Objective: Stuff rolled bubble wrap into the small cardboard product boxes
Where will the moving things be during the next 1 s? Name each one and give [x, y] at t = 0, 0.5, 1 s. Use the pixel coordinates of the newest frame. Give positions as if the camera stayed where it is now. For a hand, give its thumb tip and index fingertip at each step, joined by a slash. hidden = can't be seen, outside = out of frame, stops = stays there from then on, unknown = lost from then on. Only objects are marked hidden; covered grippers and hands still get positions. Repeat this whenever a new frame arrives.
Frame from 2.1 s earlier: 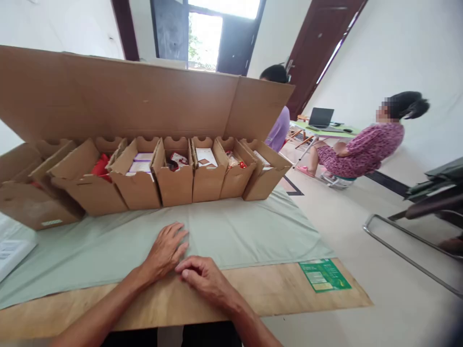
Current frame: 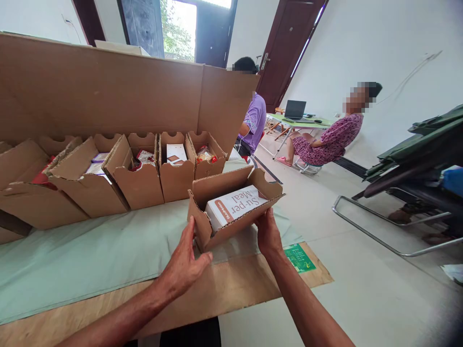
cardboard box with white Super Meal carton: [234, 205] [228, 194] [229, 192]
right hand: [271, 205]/[254, 199] [256, 204]/[247, 202] [255, 208]/[248, 205]

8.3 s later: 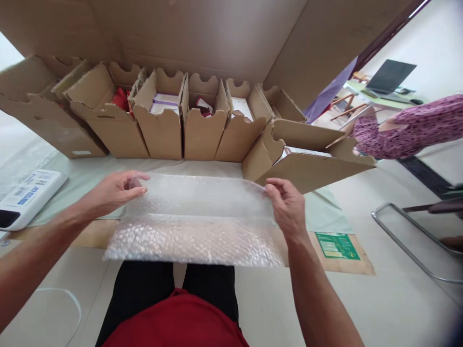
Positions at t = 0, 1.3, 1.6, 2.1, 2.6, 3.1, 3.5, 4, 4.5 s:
bubble wrap sheet: [197, 222] [194, 221] [191, 220] [197, 229] [202, 227] [203, 232] [206, 247] [207, 235] [203, 198]
left hand: [146, 187]/[147, 180] [155, 218]/[156, 197] [150, 260]/[165, 228] [141, 236]/[142, 238] [151, 221]/[138, 227] [149, 220]/[131, 225] [149, 214]/[142, 212] [205, 187]/[214, 175] [185, 216]/[191, 197]
right hand: [269, 185]/[268, 183] [247, 225]/[249, 208] [238, 269]/[235, 247] [268, 250]/[264, 253] [250, 241]/[254, 223] [251, 230]/[253, 232] [258, 261]/[257, 256] [223, 277]/[214, 267] [231, 226]/[217, 207]

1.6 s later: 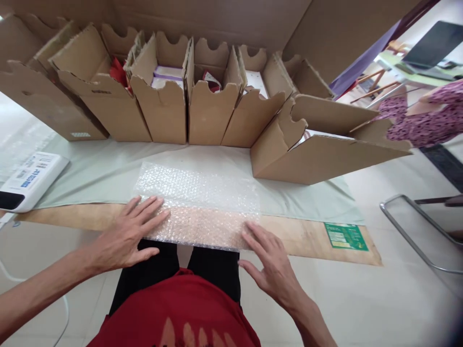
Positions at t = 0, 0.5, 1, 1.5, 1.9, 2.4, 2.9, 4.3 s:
bubble wrap sheet: [197, 207] [203, 217] [207, 215] [209, 219] [212, 235] [213, 222] [210, 185] [208, 190]
left hand: [157, 244]/[170, 214] [146, 222]/[148, 224] [156, 207]/[143, 213] [154, 206]/[136, 211] [154, 200]/[146, 198] [211, 174]/[221, 161] [191, 204]/[196, 184] [189, 215]/[197, 214]
right hand: [244, 256]/[242, 235] [277, 240]/[273, 242] [257, 229]/[262, 212] [259, 219]/[260, 220] [264, 250]/[264, 244] [228, 263]/[219, 253] [240, 215]/[224, 195] [214, 218]/[207, 211]

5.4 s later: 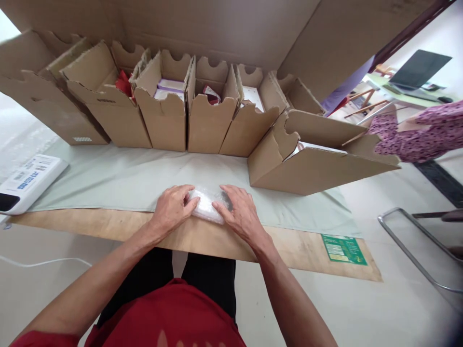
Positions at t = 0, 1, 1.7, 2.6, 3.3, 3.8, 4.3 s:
cardboard box with white Super Meal carton: [317, 156] [317, 156] [317, 156] [317, 156] [317, 156] [314, 162] [269, 188]
bubble wrap sheet: [207, 204] [231, 227] [337, 128] [289, 149] hidden hidden [225, 189]
left hand: [195, 198]/[195, 191] [218, 236]/[229, 236] [292, 154]/[300, 153] [276, 150]/[296, 145] [253, 166]/[259, 144] unknown
right hand: [214, 202]/[216, 188] [241, 232]/[242, 227] [344, 125]/[350, 124] [287, 142]/[291, 147] [453, 157]/[440, 161] [327, 184]/[327, 174] [291, 212]/[290, 208]

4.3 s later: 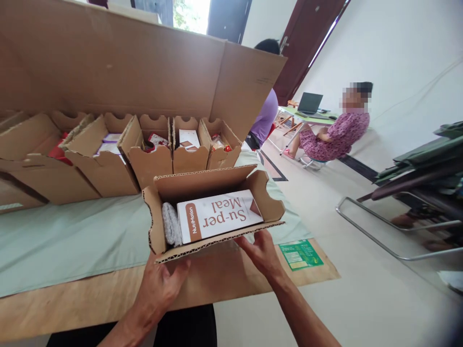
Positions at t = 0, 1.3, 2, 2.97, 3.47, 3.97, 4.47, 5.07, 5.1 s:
cardboard box with white Super Meal carton: [213, 212] [198, 209] [197, 210] [189, 216] [180, 221] [255, 201] [268, 188] [255, 156] [254, 156]
bubble wrap sheet: [171, 224] [157, 215] [155, 214] [149, 223] [142, 233] hidden hidden hidden hidden
left hand: [183, 253]/[181, 240] [162, 250]/[159, 241] [159, 251]/[155, 244] [157, 253]/[152, 242] [154, 264]/[144, 245] [239, 286]/[228, 236] [228, 228]/[227, 198] [203, 228]/[212, 212] [200, 228]/[208, 213]
right hand: [233, 231]/[236, 226] [223, 248]/[225, 234] [224, 249]/[225, 234] [226, 252]/[228, 237] [216, 252]/[223, 231] unknown

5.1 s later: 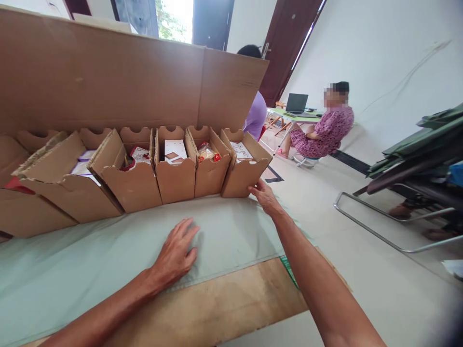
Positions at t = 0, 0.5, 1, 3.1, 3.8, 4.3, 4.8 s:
cardboard box with red snack packets: [208, 162] [208, 162] [210, 190] [173, 198] stops
left hand: [191, 248]/[200, 229] [182, 246]/[189, 227] [167, 224]/[164, 207] outside outside [42, 302]/[72, 266] outside
right hand: [248, 187]/[245, 178] [230, 174]/[228, 159] [231, 206]/[223, 206] unknown

